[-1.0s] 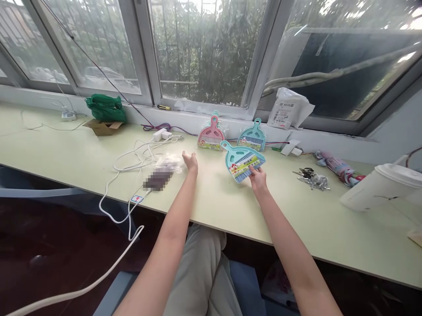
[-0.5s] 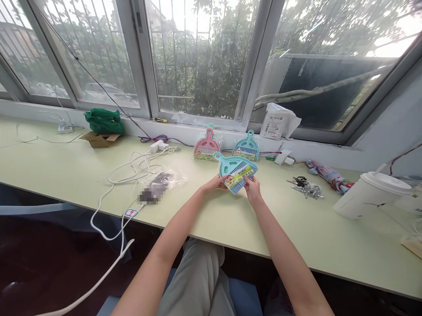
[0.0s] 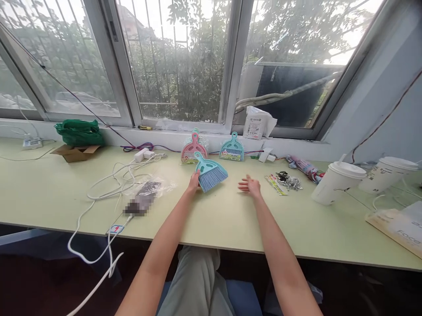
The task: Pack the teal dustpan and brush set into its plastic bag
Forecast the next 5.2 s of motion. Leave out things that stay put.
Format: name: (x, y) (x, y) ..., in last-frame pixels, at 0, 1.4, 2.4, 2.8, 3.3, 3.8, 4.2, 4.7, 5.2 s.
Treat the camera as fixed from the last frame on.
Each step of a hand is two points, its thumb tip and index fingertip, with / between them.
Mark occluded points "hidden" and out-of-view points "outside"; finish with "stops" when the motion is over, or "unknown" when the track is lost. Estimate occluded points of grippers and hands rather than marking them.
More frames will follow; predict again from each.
teal dustpan: (210, 173) (205, 180) (234, 193) (230, 190) (231, 186) (211, 172) (199, 168) (197, 168) (213, 174)
teal brush with blue bristles: (211, 176) (242, 192) (235, 194) (231, 192) (231, 187) (213, 173) (200, 168) (198, 168) (214, 176)
colorful paper label: (276, 184) (276, 184) (276, 184) (276, 184) (276, 184) (274, 183) (219, 184) (225, 183) (242, 167)
left hand: (199, 168)/(202, 173) (191, 177)/(192, 176) (218, 187)/(220, 188) (213, 188)/(217, 188) (214, 178)/(211, 166) (201, 176)/(202, 172) (195, 169)/(196, 166) (194, 171)/(193, 169) (208, 171)/(208, 171)
right hand: (247, 174)/(241, 179) (242, 178)/(242, 182) (225, 186)/(225, 185) (222, 186)/(219, 185) (224, 179)/(224, 178) (260, 181)/(269, 176) (222, 185)/(221, 182) (222, 184)/(223, 185) (244, 166)/(242, 162)

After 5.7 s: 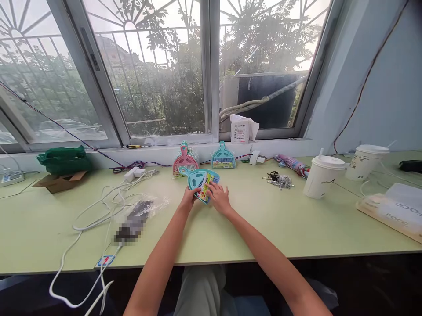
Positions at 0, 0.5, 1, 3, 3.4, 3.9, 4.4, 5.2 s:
teal dustpan: (202, 184) (208, 185) (224, 179) (209, 181) (210, 183) (211, 178) (214, 175) (218, 175)
teal brush with blue bristles: (203, 185) (208, 186) (225, 179) (210, 182) (210, 183) (212, 178) (214, 176) (218, 175)
colorful paper label: (206, 187) (210, 189) (225, 182) (211, 185) (211, 185) (213, 184) (216, 188) (220, 184)
clear plastic bag: (146, 208) (146, 208) (146, 206) (182, 173) (194, 176) (203, 173) (212, 172) (215, 173)
left hand: (202, 188)/(198, 184) (205, 186)/(203, 182) (175, 198)/(172, 192) (182, 178)/(177, 177) (200, 182)/(203, 182) (208, 186)/(202, 175) (210, 184)/(201, 171) (212, 183)/(209, 175)
right hand: (209, 190)/(205, 185) (214, 187)/(214, 185) (226, 185)/(230, 182) (216, 187)/(219, 182) (216, 186)/(219, 182) (217, 186)/(220, 182) (225, 179)/(226, 179) (225, 179)/(227, 178)

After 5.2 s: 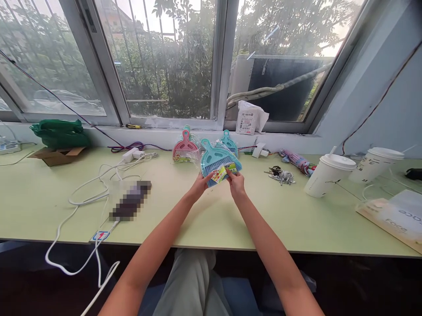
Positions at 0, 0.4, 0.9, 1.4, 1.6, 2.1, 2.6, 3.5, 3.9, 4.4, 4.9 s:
teal dustpan: (219, 163) (216, 164) (218, 165) (225, 160) (215, 165) (202, 172) (210, 176) (186, 153) stops
teal brush with blue bristles: (219, 164) (216, 165) (218, 166) (225, 161) (215, 166) (202, 172) (210, 176) (186, 154) stops
colorful paper label: (221, 173) (219, 171) (220, 172) (227, 167) (218, 170) (202, 174) (211, 181) (186, 160) stops
clear plastic bag: (217, 161) (214, 161) (216, 162) (225, 157) (213, 163) (201, 170) (209, 173) (186, 151) stops
left hand: (212, 171)/(210, 163) (214, 175)/(208, 165) (214, 176)/(206, 163) (218, 176)/(221, 175) (209, 172)/(208, 169) (195, 176)/(197, 174) (202, 177)/(205, 174) (176, 162)/(174, 159) (175, 158)/(173, 155) (170, 161)/(163, 156) (144, 195)/(129, 182)
right hand: (226, 169)/(228, 167) (223, 168)/(226, 167) (224, 170)/(227, 168) (230, 168)/(234, 167) (222, 169)/(223, 169) (219, 176)/(215, 176) (221, 179)/(223, 172) (200, 162)/(199, 155) (196, 158)/(200, 147) (194, 159)/(190, 150) (222, 162)/(228, 152)

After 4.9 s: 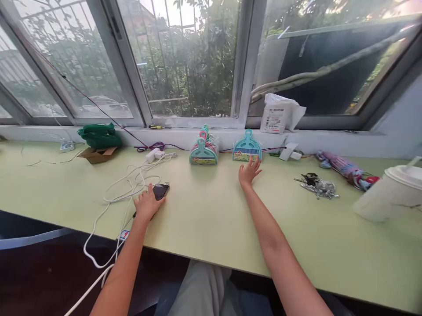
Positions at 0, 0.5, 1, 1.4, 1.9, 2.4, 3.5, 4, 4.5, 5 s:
teal dustpan: (203, 154) (198, 172) (200, 170) (197, 170) (201, 154) stops
clear plastic bag: (203, 153) (198, 174) (199, 172) (196, 171) (201, 152) stops
teal dustpan and brush set: (247, 148) (247, 148) (247, 148) (247, 148) (247, 148) (248, 151) (217, 179) (223, 175) (236, 177) (237, 176)
clear plastic bag: (247, 147) (247, 147) (247, 147) (247, 147) (247, 147) (248, 149) (216, 181) (220, 177) (201, 170) (148, 180)
left hand: (164, 197)/(150, 184) (164, 192)/(155, 185) (173, 189)/(167, 180) (194, 186)/(193, 171) (200, 166)/(200, 154) (202, 163)/(202, 153) (210, 177)/(208, 174) (211, 178)/(209, 172) (185, 174)/(183, 170) (196, 173)/(198, 169)
right hand: (243, 165)/(251, 155) (209, 183)/(196, 178) (198, 180)/(189, 176) (199, 176)/(197, 171) (211, 143)/(211, 138) (258, 154)/(267, 153) (224, 189)/(223, 188) (231, 180)/(235, 179) (241, 179)/(245, 175) (241, 179)/(245, 176)

